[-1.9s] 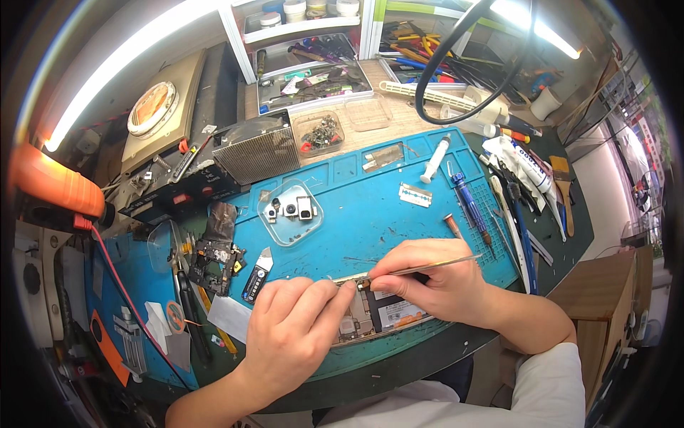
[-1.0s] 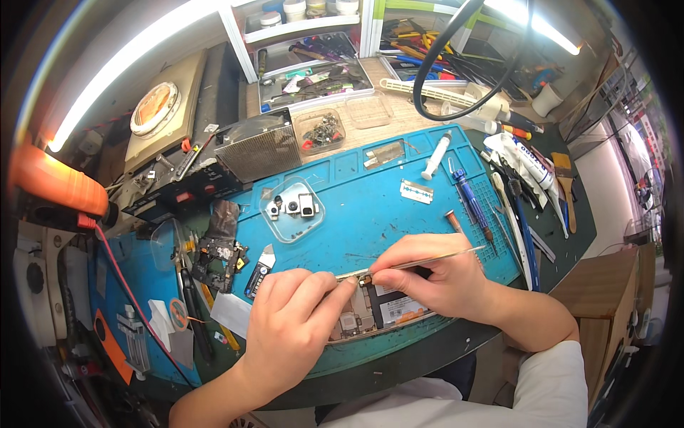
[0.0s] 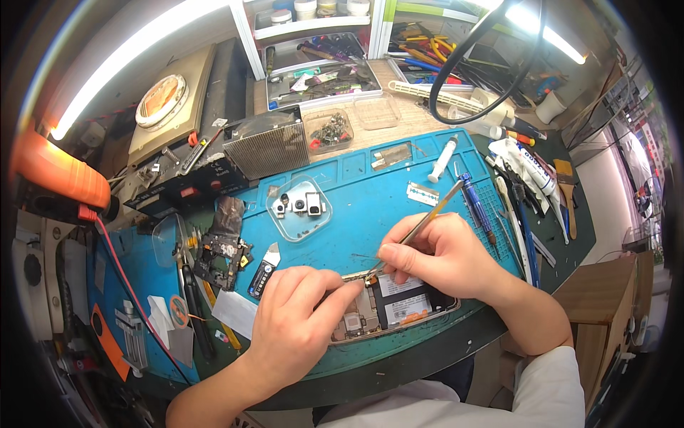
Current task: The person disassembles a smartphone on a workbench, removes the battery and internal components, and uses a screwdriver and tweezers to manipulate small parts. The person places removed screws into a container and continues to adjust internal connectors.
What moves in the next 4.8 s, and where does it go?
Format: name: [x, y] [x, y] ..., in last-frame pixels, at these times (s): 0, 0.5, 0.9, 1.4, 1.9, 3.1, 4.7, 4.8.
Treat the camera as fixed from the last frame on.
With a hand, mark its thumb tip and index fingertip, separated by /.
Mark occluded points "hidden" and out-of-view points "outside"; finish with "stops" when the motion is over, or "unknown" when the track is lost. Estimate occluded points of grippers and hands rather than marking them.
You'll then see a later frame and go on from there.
metal tweezers with yellow marking: [418, 228] [410, 224] [411, 225] [410, 227] [410, 224] [412, 225] [420, 284] [415, 289]
left hand: [334, 308]/[354, 287] [339, 309]/[354, 281] [340, 309]/[354, 281] [338, 309]/[355, 285] [338, 310]/[355, 284] [336, 316]/[353, 288] [295, 282]/[301, 253] [298, 285]/[300, 257]
right hand: [382, 254]/[382, 259] [379, 243]/[378, 254] [381, 245]/[378, 255] [380, 245]/[378, 255] [380, 243]/[377, 254] [379, 248]/[385, 267] [368, 304]/[363, 285] [366, 306]/[362, 287]

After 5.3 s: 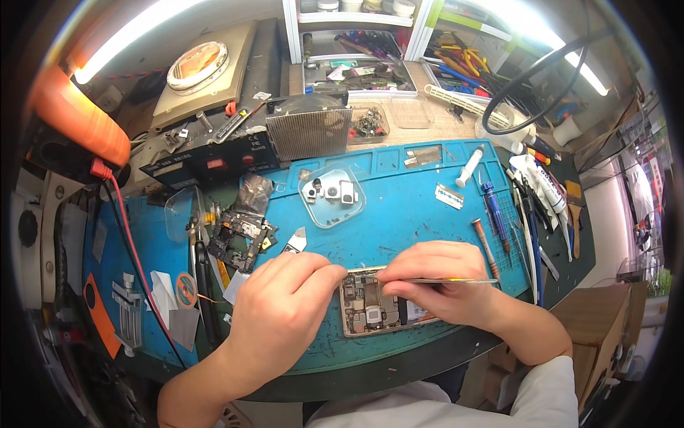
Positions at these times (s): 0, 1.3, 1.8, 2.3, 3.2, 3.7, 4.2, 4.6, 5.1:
left hand: [326, 286]/[335, 274] [317, 313]/[341, 278] [319, 318]/[342, 279] stops

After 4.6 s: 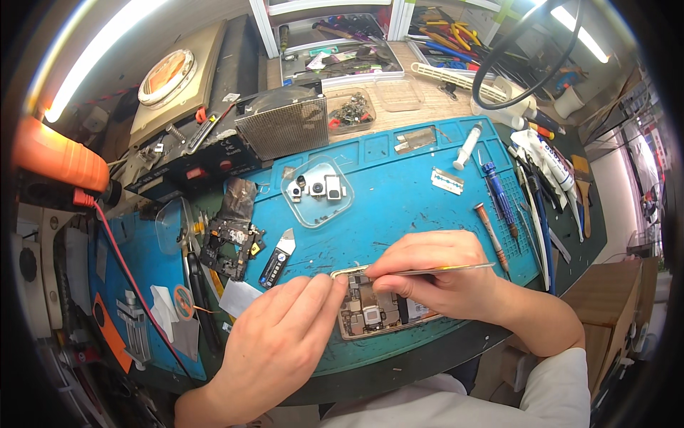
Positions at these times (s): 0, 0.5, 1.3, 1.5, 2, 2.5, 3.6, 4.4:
metal tweezers with yellow marking: [424, 271] [424, 272] [423, 277] [423, 278] [430, 254] stops
left hand: [318, 323]/[337, 280] [318, 323]/[333, 280] [316, 323]/[338, 280] [318, 324]/[337, 280] [318, 320]/[336, 281] [313, 316]/[341, 279] [313, 311]/[352, 278] [313, 309]/[353, 279]
right hand: [376, 288]/[374, 275] [374, 288]/[372, 275] [373, 293]/[369, 275] [373, 293]/[370, 276] [384, 271]/[382, 267] stops

